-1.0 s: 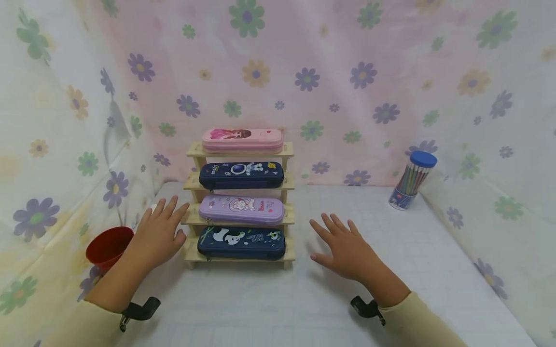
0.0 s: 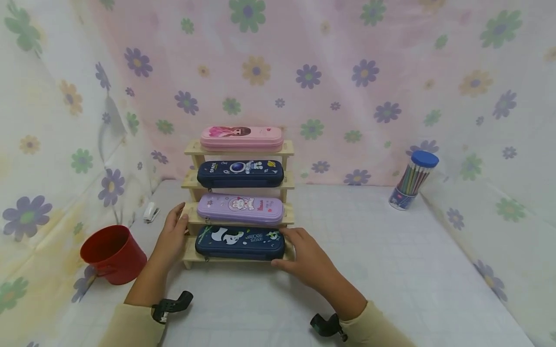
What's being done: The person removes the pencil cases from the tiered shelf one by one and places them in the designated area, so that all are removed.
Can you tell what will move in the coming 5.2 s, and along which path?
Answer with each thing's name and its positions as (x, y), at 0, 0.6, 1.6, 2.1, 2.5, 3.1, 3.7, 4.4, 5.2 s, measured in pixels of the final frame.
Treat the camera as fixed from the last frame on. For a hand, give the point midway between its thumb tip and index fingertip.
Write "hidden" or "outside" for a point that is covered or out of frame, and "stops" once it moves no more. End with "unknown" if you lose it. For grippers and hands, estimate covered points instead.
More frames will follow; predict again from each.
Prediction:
dark teal panda pencil case: (240, 242) (240, 241) (245, 245) (250, 248) (258, 250) (277, 251) (299, 255) (327, 247) (339, 239)
right hand: (280, 246) (276, 245) (281, 245) (287, 247) (294, 249) (313, 249) (337, 254) (365, 250) (374, 245)

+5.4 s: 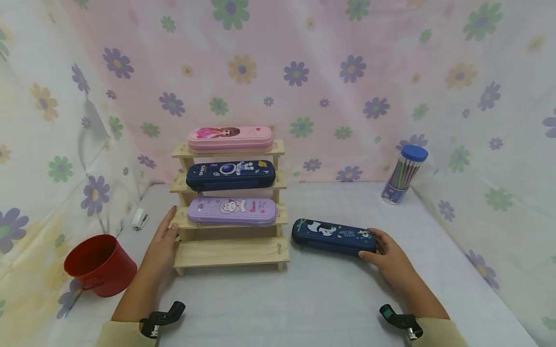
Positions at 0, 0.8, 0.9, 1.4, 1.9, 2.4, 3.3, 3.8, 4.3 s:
dark teal panda pencil case: (334, 236) (334, 224) (333, 223) (333, 216) (331, 212) stops
right hand: (369, 239) (366, 226) (366, 224) (364, 216) (364, 211) (361, 208) (364, 207) (351, 195) (295, 201)

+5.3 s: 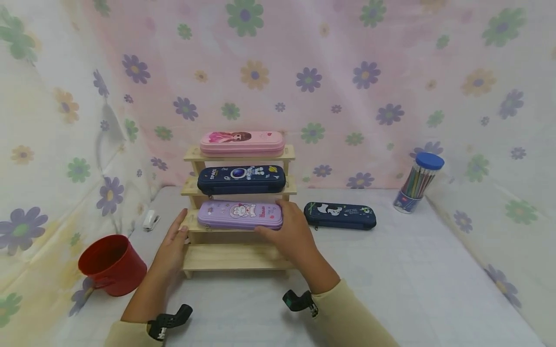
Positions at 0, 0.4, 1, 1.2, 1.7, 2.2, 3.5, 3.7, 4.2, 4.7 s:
purple bunny pencil case: (241, 215) (243, 216) (257, 220) (267, 221) (291, 221) (320, 224) (346, 237) stops
right hand: (271, 214) (274, 216) (289, 220) (298, 221) (322, 222) (351, 223) (373, 234) stops

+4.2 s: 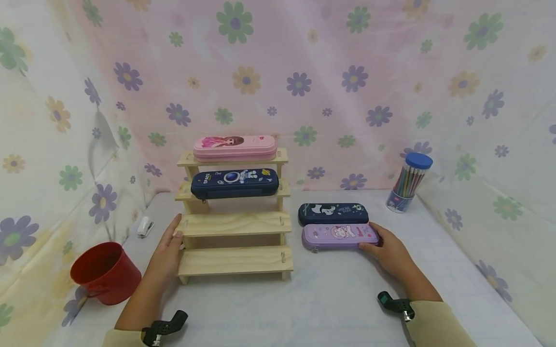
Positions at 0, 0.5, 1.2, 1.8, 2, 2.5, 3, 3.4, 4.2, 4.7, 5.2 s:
right hand: (369, 233) (369, 233) (370, 230) (346, 233) (335, 236) (313, 241) (303, 229) (289, 217) (270, 185) (257, 177) (257, 179)

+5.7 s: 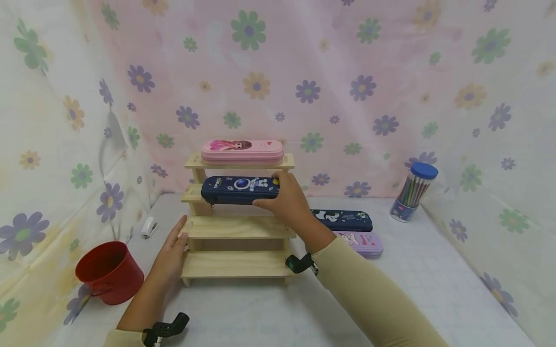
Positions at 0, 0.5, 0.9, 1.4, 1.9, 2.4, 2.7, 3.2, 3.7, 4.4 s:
navy astronaut pencil case: (244, 190) (252, 197) (259, 207) (279, 212) (304, 218) (323, 230) (336, 236) (348, 256) (351, 265) (354, 265)
right hand: (268, 188) (276, 196) (284, 204) (303, 214) (326, 223) (344, 232) (358, 238) (369, 257) (370, 265) (373, 268)

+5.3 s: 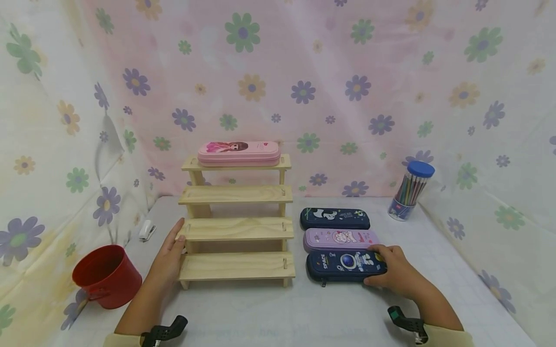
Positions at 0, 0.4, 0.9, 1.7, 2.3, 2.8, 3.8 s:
navy astronaut pencil case: (348, 264) (336, 265) stops
right hand: (372, 265) (369, 257) (344, 232) (308, 170) (277, 152) (260, 147) (264, 154)

